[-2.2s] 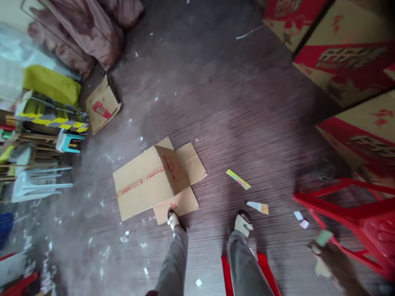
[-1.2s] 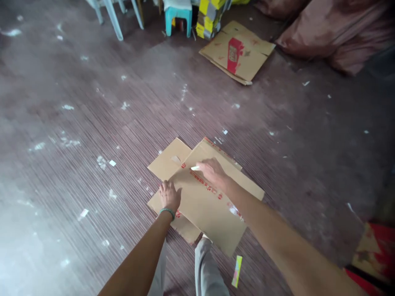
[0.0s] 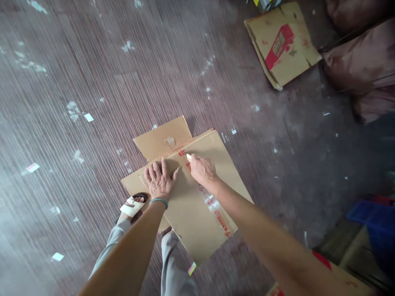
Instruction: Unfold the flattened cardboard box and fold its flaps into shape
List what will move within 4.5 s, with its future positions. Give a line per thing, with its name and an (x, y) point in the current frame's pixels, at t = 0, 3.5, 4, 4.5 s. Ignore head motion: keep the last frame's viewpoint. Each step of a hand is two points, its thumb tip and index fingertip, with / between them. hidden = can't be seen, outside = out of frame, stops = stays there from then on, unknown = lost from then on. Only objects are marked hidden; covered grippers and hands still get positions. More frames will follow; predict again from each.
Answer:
plain cardboard box with red-printed tape: (194, 193) (181, 168) (182, 172) (183, 177)
small pale green box cutter: (189, 158) (239, 237) (228, 245) (238, 273)
right hand: (192, 162)/(193, 162) (239, 233)/(234, 241) (228, 241)/(224, 250) (235, 263)/(228, 262)

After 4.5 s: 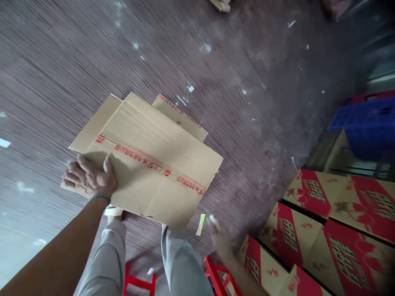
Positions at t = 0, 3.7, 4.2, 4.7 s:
plain cardboard box with red-printed tape: (148, 160) hidden (152, 166) (134, 181)
small pale green box cutter: (213, 220) hidden hidden (168, 237)

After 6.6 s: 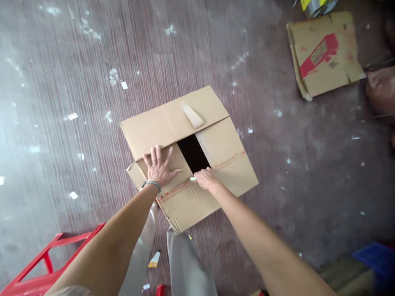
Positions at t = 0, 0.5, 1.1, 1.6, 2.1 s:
plain cardboard box with red-printed tape: (190, 158) (186, 160) (185, 160) (189, 153) (198, 164)
small pale green box cutter: hidden (191, 183) (207, 200) (202, 188) (225, 240)
left hand: (180, 172)/(171, 152) (182, 179)/(184, 164) (178, 182)/(176, 177) (226, 142)/(212, 144) (217, 139)/(206, 139)

